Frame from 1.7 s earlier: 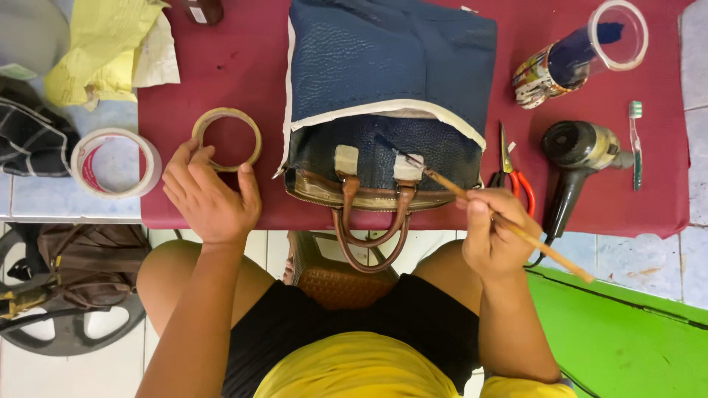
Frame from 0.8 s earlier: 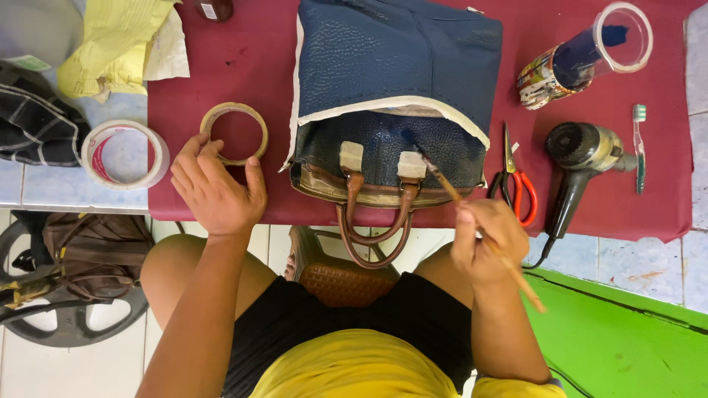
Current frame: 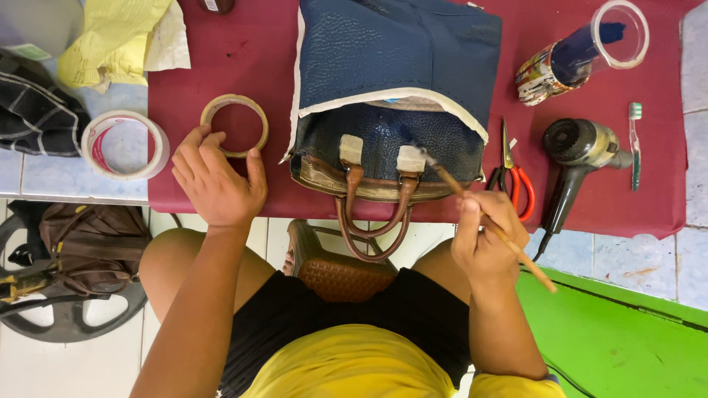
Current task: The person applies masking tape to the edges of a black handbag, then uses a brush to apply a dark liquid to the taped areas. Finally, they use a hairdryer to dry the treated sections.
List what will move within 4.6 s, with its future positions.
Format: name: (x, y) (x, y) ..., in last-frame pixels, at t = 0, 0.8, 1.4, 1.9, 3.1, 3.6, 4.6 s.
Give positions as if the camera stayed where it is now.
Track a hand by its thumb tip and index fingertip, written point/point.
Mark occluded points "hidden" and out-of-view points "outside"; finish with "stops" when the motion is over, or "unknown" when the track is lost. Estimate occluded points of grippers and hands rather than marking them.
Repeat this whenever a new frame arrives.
wooden paintbrush: (482, 216) (495, 212) (500, 204) (495, 212) (495, 220) (495, 227) (509, 228)
right hand: (474, 198)/(463, 201) (487, 198)/(474, 201) (489, 186)/(475, 189) (486, 197)/(472, 198) (488, 207)/(474, 209) (482, 213)/(472, 217) (494, 210)/(482, 211)

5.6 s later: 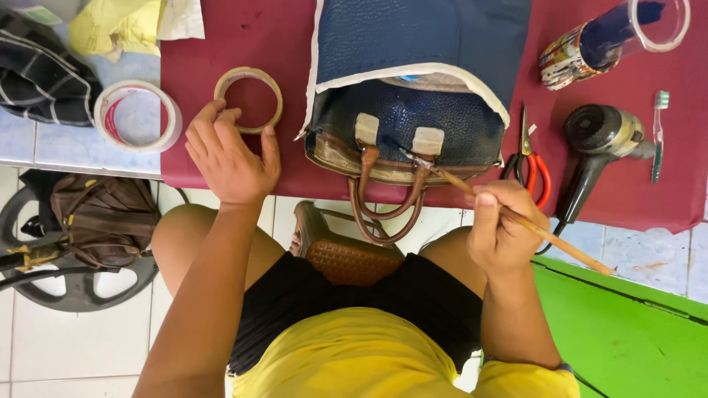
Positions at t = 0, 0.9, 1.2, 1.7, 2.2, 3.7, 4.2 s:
wooden paintbrush: (500, 207) (497, 201) (509, 199) (504, 190) (491, 169) (518, 184) (521, 177)
right hand: (485, 189)/(473, 192) (483, 181)/(471, 185) (493, 180)/(483, 187) (487, 165)/(477, 179) (466, 151)/(468, 159) (487, 166)/(484, 168) (495, 164)/(494, 161)

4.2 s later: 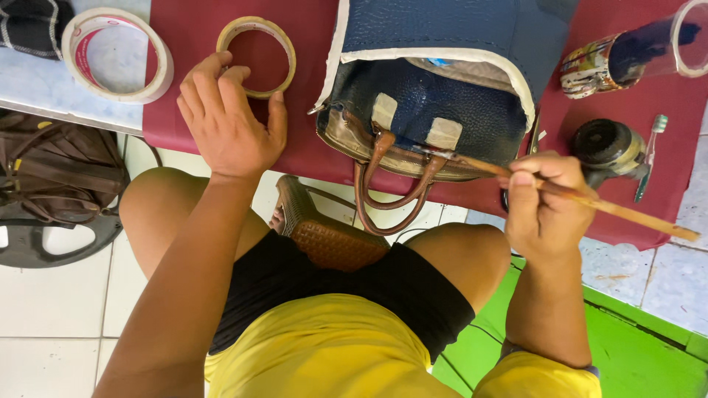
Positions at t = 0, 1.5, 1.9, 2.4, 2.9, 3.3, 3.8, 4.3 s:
wooden paintbrush: (549, 188) (533, 176) (544, 178) (543, 182) (571, 182) (573, 147) (582, 129) (574, 138)
right hand: (524, 170)/(523, 166) (524, 160)/(514, 160) (534, 155)/(519, 161) (532, 162)/(520, 163) (555, 153)/(542, 161) (540, 126)/(529, 137) (548, 110)/(545, 121) (542, 118)/(539, 129)

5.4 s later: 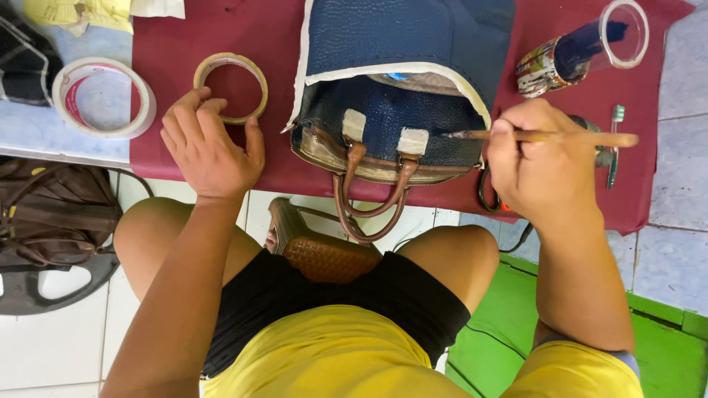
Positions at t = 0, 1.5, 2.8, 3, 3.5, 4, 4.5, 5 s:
wooden paintbrush: (533, 136) (543, 138) (570, 138) (581, 141) (547, 122) (533, 131) (585, 163) outside
left hand: (246, 115)/(223, 105) (246, 114)/(223, 105) (249, 117)/(226, 106) (248, 115)/(225, 105) (248, 115)/(225, 105) (249, 113)/(226, 106) (253, 113)/(230, 110) (262, 126)/(230, 109)
right hand: (507, 123)/(507, 136) (514, 123)/(517, 147) (533, 123)/(531, 138) (540, 122)/(541, 137) (517, 105)/(513, 116) (501, 111)/(502, 126) (545, 140)/(541, 153) outside

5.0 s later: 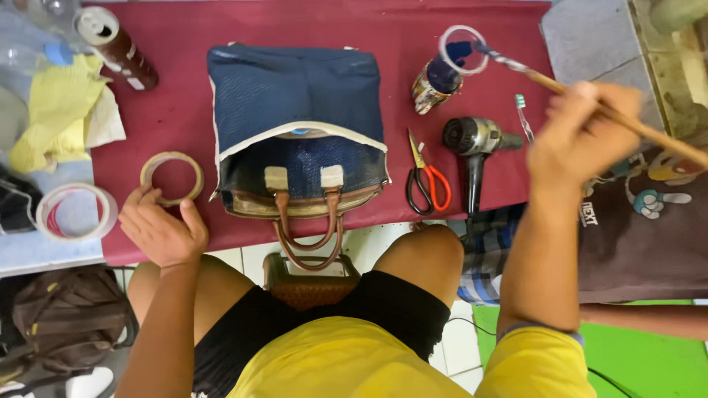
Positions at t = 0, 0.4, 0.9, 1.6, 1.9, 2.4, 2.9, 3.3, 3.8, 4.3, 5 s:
wooden paintbrush: (592, 105) (497, 58) (479, 56) stops
worn black hair dryer: (473, 142) (473, 142) (473, 142) (478, 144) (526, 206) (383, 225) (442, 246) (510, 255) (490, 243) (375, 212) (343, 193)
left hand: (182, 202)/(160, 196) (187, 197)/(163, 188) (183, 198)/(161, 194) (186, 201)/(160, 196) (186, 203)/(159, 198) (176, 198)/(144, 190) (248, 244)/(241, 225) (356, 252)/(351, 210) (296, 273)/(288, 243) (237, 374)/outside (229, 345)/(204, 397)
right hand: (590, 84)/(580, 93) (484, 52)/(485, 62) (469, 100)/(502, 81) (467, 180)/(486, 180) (484, 232)/(485, 250) (366, 278)/(365, 263) (407, 297)/(398, 282) (457, 299)/(453, 284) (450, 291)/(447, 273) (358, 267)/(360, 274) (335, 240)/(343, 245)

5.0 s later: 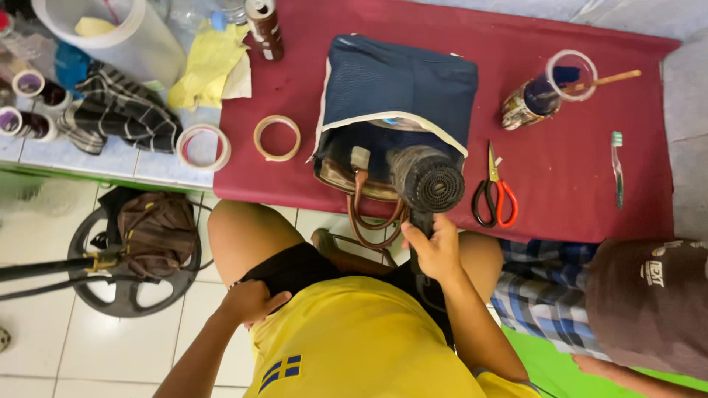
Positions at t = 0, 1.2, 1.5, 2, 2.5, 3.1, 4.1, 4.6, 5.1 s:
worn black hair dryer: (424, 185) (428, 180) (425, 176) (413, 169) (427, 180) (508, 202) (443, 174) (431, 174) (435, 179)
right hand: (405, 224)/(411, 231) (417, 223)/(415, 223) (413, 221)/(413, 218) (393, 207)/(398, 207) (410, 224)/(412, 226) (472, 244)/(468, 253) (424, 215)/(423, 213) (411, 215)/(409, 215) (413, 220)/(412, 236)

